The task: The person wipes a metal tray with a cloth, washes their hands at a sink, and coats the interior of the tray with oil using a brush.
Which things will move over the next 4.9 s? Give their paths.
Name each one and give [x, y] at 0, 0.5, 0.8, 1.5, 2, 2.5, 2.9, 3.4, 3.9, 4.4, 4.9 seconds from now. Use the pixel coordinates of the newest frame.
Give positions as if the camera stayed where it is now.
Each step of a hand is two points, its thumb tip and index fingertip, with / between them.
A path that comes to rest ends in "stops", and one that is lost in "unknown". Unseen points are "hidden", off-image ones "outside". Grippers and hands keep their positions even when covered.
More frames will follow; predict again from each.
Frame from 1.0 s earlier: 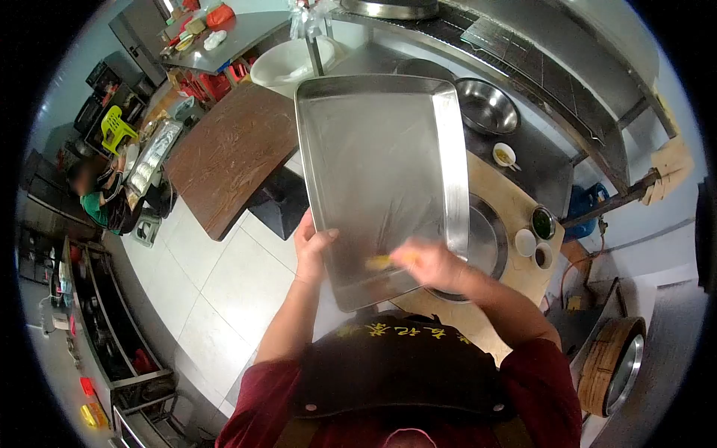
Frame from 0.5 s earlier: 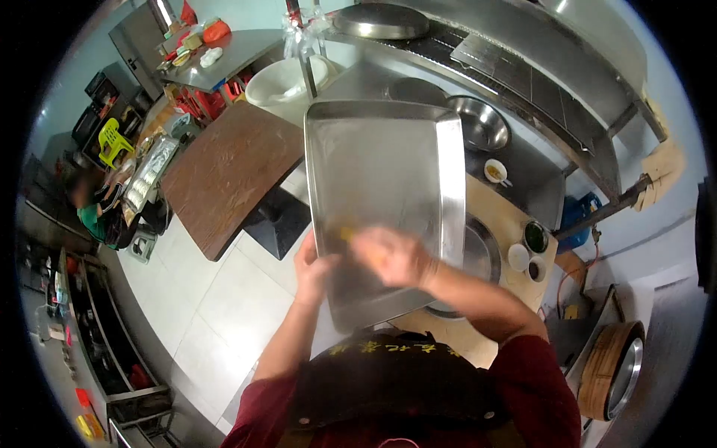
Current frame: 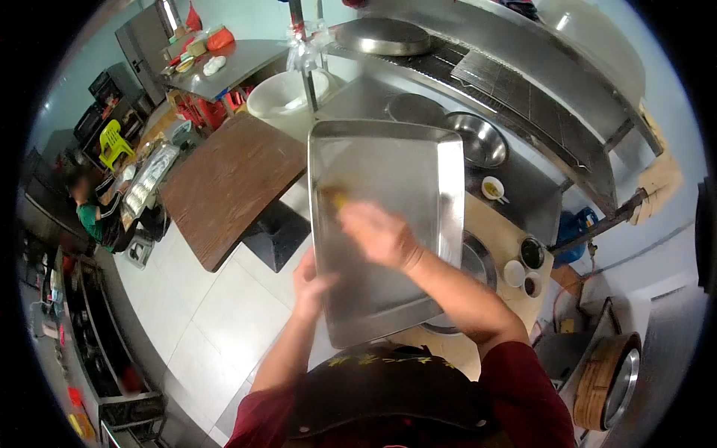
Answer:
rectangular metal tray: [384, 226] [371, 223] [391, 227] [369, 229] [357, 226] [348, 219] [358, 216] [365, 220] [377, 217] [385, 207] [423, 241]
yellow-handled oil brush: [341, 203] [382, 246] [386, 163] [411, 194] [410, 269] [407, 272] [408, 273] [415, 272] [386, 283] [357, 290] [468, 234]
left hand: [331, 278]/[329, 241] [320, 278]/[317, 239] [335, 281]/[334, 242] [322, 281]/[317, 242] [315, 279]/[306, 240] [310, 275]/[298, 236] [314, 273]/[304, 232] [322, 269]/[312, 231] [333, 261]/[324, 225] [347, 252]/[339, 221] [376, 260]/[377, 248]
right hand: [358, 223]/[353, 212] [399, 252]/[396, 245] [388, 190]/[387, 178] [417, 213]/[412, 206] [418, 274]/[409, 269] [412, 271]/[410, 268] [412, 264]/[412, 263] [416, 260]/[417, 260] [394, 271]/[390, 274] [376, 283]/[368, 287] [475, 251]/[469, 248]

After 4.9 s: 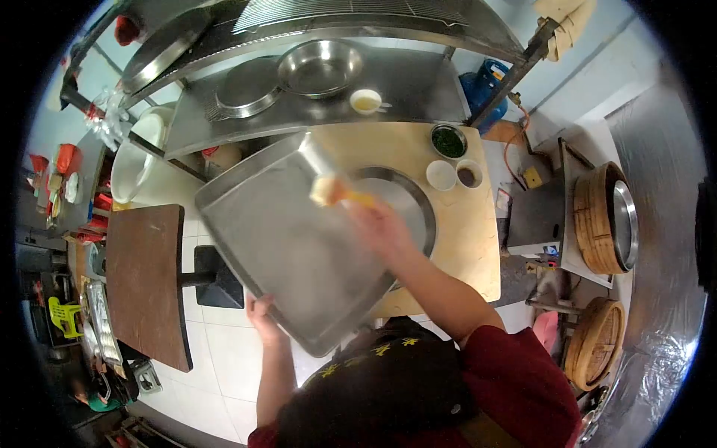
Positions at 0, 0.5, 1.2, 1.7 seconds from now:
rectangular metal tray: [303, 237] [289, 244] [229, 323] [201, 433]
yellow-handled oil brush: [345, 195] [451, 188] hidden hidden
left hand: [268, 298]/[265, 279] [269, 302]/[273, 291] [247, 377]/[245, 361] outside
right hand: [365, 209]/[358, 208] [462, 190]/[453, 187] [339, 325]/[330, 318] [236, 417]/[236, 410]

